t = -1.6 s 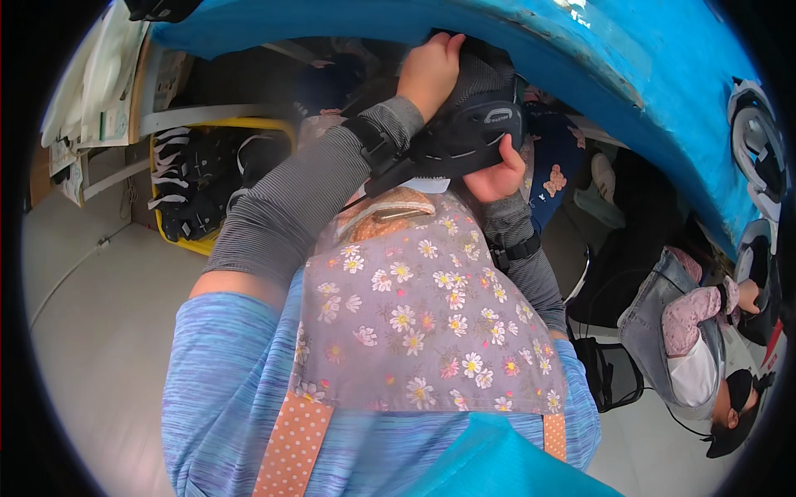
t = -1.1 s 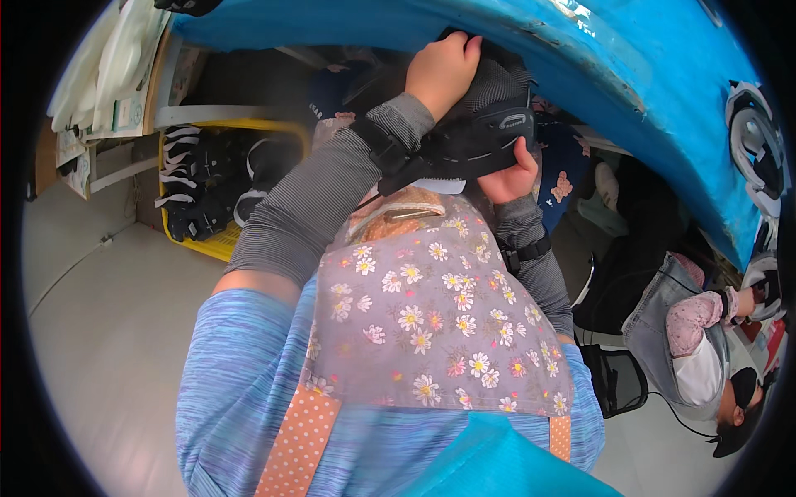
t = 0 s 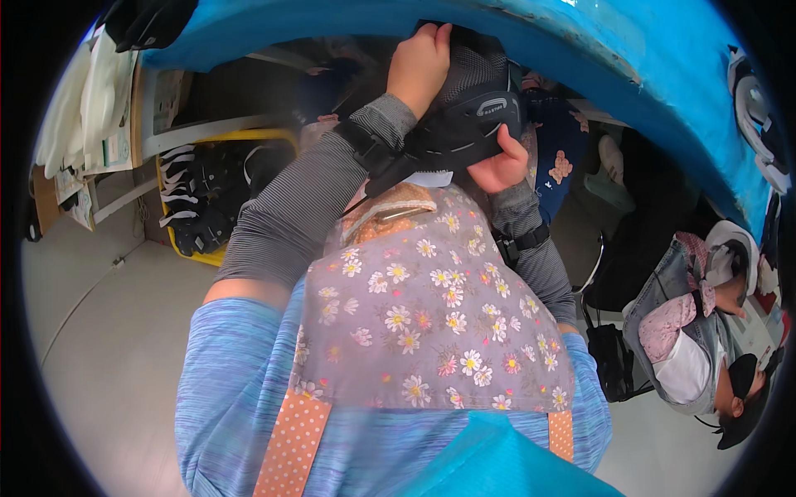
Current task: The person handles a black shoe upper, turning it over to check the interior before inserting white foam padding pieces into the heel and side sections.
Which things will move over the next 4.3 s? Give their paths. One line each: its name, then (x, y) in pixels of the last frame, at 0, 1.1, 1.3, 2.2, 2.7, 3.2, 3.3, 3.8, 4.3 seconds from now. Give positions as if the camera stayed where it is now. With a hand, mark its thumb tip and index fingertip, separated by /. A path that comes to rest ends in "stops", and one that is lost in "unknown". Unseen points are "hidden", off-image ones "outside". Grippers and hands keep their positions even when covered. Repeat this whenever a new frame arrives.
black shoe upper: (463, 104) (460, 102) (461, 100) (463, 100) (480, 85) (764, 242) (743, 230) (612, 208) (566, 193)
left hand: (449, 27)/(441, 39) (438, 22)/(430, 33) (442, 25)/(434, 33) (433, 24)/(427, 35) (388, 45)/(388, 27) (783, 258)/(708, 132) (772, 221)/(731, 120) (697, 147)/(685, 112) (621, 101)/(597, 81)
right hand: (505, 122)/(472, 102) (485, 121)/(460, 104) (486, 125)/(459, 105) (509, 120)/(479, 99) (571, 171)/(530, 120) (640, 320)/(704, 280) (620, 297)/(686, 264) (542, 226)/(570, 170) (536, 223)/(556, 168)

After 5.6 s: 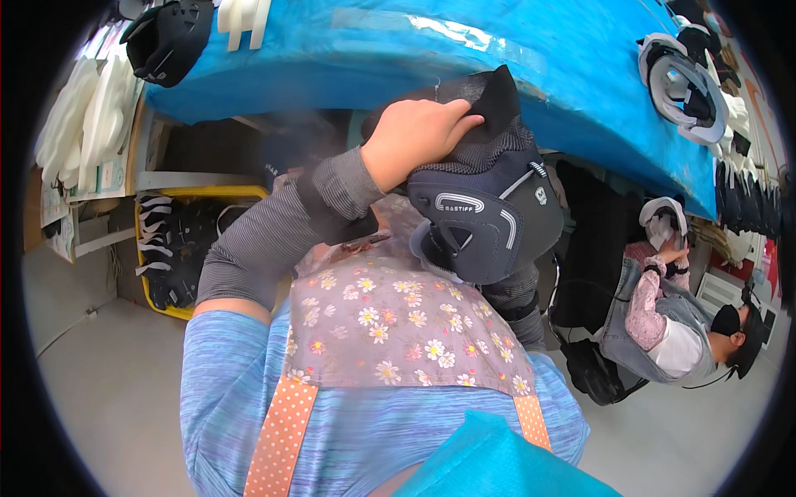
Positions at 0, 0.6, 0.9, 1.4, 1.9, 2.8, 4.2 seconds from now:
black shoe upper: (483, 186) (486, 181) (495, 175) (509, 205) (511, 205) (466, 180) (451, 202)
left hand: (476, 123)/(452, 119) (477, 122)/(471, 96) (488, 169)/(485, 133) (494, 250)/(486, 183) (492, 260)/(509, 216) (384, 174)/(419, 175) (431, 129)/(439, 133)
right hand: (484, 222)/(481, 182) (462, 214)/(453, 184) (454, 217)/(448, 181) (473, 223)/(473, 187) (480, 218)/(495, 186) (445, 204)/(438, 182) (438, 219)/(424, 196)

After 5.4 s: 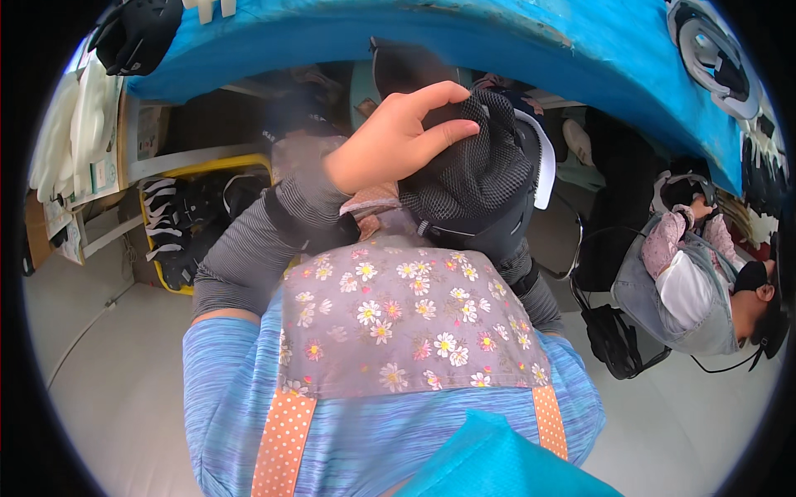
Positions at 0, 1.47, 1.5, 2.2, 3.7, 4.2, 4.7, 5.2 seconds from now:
black shoe upper: (475, 168) (495, 162) (495, 162) (478, 169) (488, 183) (488, 182) (487, 189) (491, 85)
left hand: (468, 133)/(465, 104) (464, 173)/(466, 137) (461, 172)/(464, 135) (471, 103)/(456, 96) (440, 231)/(418, 205) (442, 232)/(435, 216) (453, 215)/(461, 184) (401, 75)/(419, 45)
right hand: (458, 193)/(442, 163) (505, 180)/(481, 154) (505, 179)/(481, 152) (487, 160)/(456, 139) (488, 177)/(469, 138) (461, 178)/(437, 143) (518, 177)/(498, 155) (540, 123)/(542, 144)

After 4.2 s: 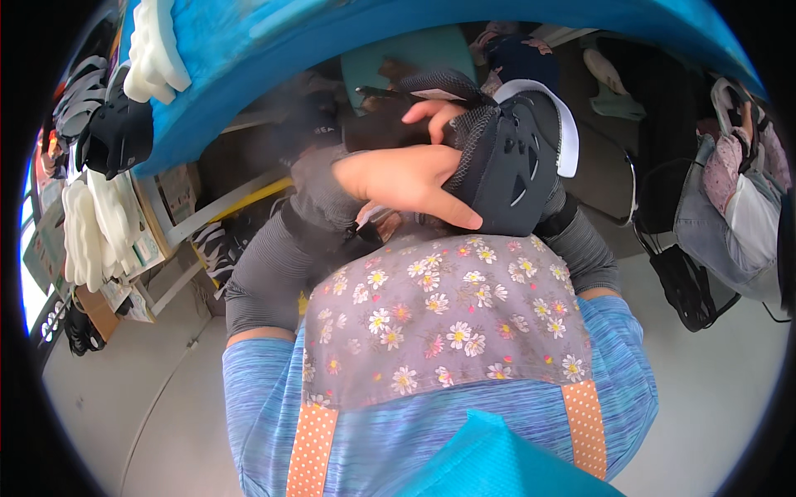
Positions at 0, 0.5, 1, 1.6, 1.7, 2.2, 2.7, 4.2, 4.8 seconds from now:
black shoe upper: (498, 158) (505, 161) (456, 52) (456, 79) (454, 76) (504, 90) (513, 127) (509, 122) (510, 131)
left hand: (460, 226)/(455, 206) (466, 206)/(469, 168) (355, 81)/(362, 40) (393, 98)/(412, 62) (394, 104)/(412, 67) (380, 82)/(427, 59) (456, 103)/(453, 92) (467, 84)/(470, 96) (475, 112)/(471, 92)
right hand: (463, 164)/(427, 132) (539, 135)/(512, 116) (529, 76)/(545, 97) (539, 84)/(548, 95) (534, 87)/(530, 117) (629, 118)/(636, 111) (488, 142)/(491, 132) (473, 132)/(491, 153) (500, 118)/(500, 114)

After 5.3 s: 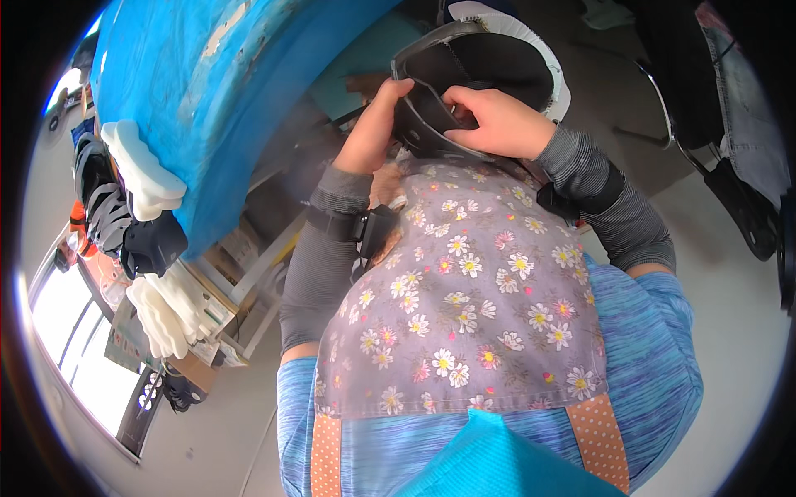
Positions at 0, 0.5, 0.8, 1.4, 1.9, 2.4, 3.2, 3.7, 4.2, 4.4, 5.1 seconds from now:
black shoe upper: (475, 89) (480, 92) (482, 91) (476, 90) (485, 93) (486, 96) (486, 94) (489, 96) (491, 95) (483, 78) (461, 133)
left hand: (403, 82)/(421, 92) (412, 82)/(426, 79) (420, 78)/(431, 69) (410, 85)/(430, 91) (415, 94)/(423, 75) (415, 81)/(431, 78) (411, 83)/(418, 72) (430, 94)/(430, 73) (426, 95)/(423, 67) (437, 93)/(416, 51) (402, 130)/(394, 87)
right hand: (454, 135)/(455, 123) (452, 99)/(456, 99) (460, 95)/(458, 97) (475, 120)/(463, 107) (462, 94)/(458, 100) (440, 126)/(445, 116) (437, 133)/(437, 124) (444, 133)/(444, 124) (428, 124)/(451, 127) (429, 87)/(443, 93) (436, 126)/(436, 115)

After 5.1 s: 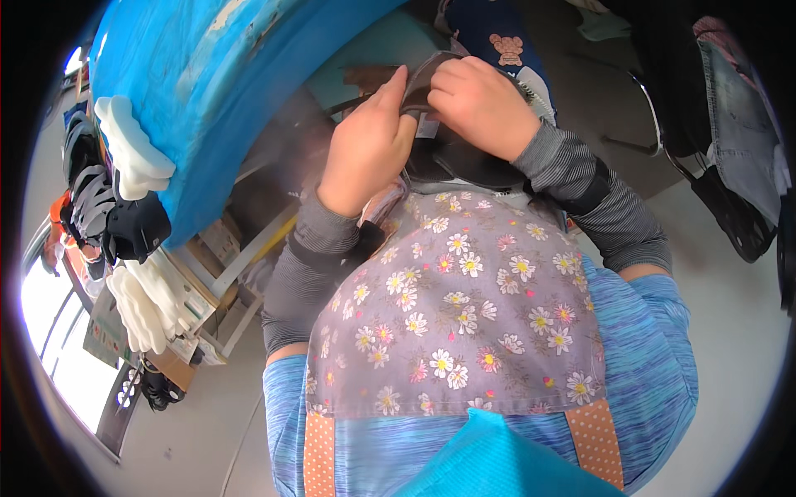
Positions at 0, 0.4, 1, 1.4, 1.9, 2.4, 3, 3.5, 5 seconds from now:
black shoe upper: (463, 124) (467, 130) (464, 128) (468, 135) (464, 136) (458, 132) (453, 136) (452, 137) (441, 120)
left hand: (405, 117)/(400, 75) (405, 121)/(412, 80) (411, 109)/(410, 76) (401, 122)/(416, 76) (415, 99)/(405, 90) (400, 89)/(418, 67) (413, 88)/(406, 77) (408, 86)/(412, 75) (426, 74)/(401, 70)
right hand: (437, 116)/(439, 105) (426, 106)/(444, 104) (441, 131)/(455, 117) (445, 98)/(461, 97) (438, 98)/(457, 96) (446, 100)/(458, 98) (455, 100)/(480, 94) (457, 85)/(478, 88) (490, 73)/(513, 67)

